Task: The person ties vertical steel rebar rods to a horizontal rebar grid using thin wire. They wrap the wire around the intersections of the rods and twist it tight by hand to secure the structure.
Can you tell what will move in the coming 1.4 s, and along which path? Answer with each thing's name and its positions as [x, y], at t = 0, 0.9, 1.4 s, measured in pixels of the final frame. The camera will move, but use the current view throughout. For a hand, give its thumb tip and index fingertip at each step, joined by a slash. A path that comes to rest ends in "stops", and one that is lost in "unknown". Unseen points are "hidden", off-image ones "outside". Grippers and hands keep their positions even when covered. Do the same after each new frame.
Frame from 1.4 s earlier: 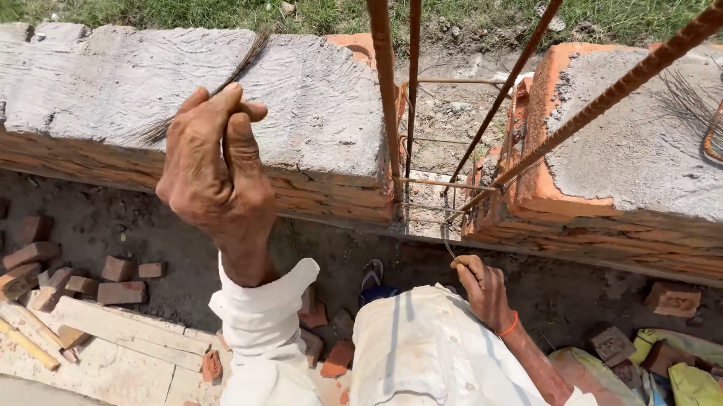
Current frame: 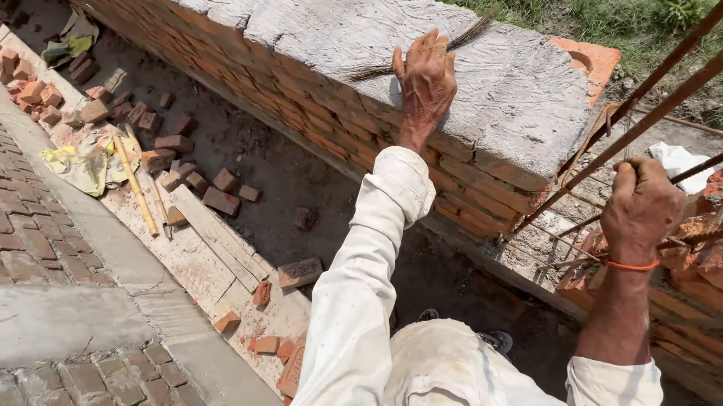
left hand: [449, 56]/[443, 35] [603, 178]/[610, 145] [640, 134]/[652, 127]

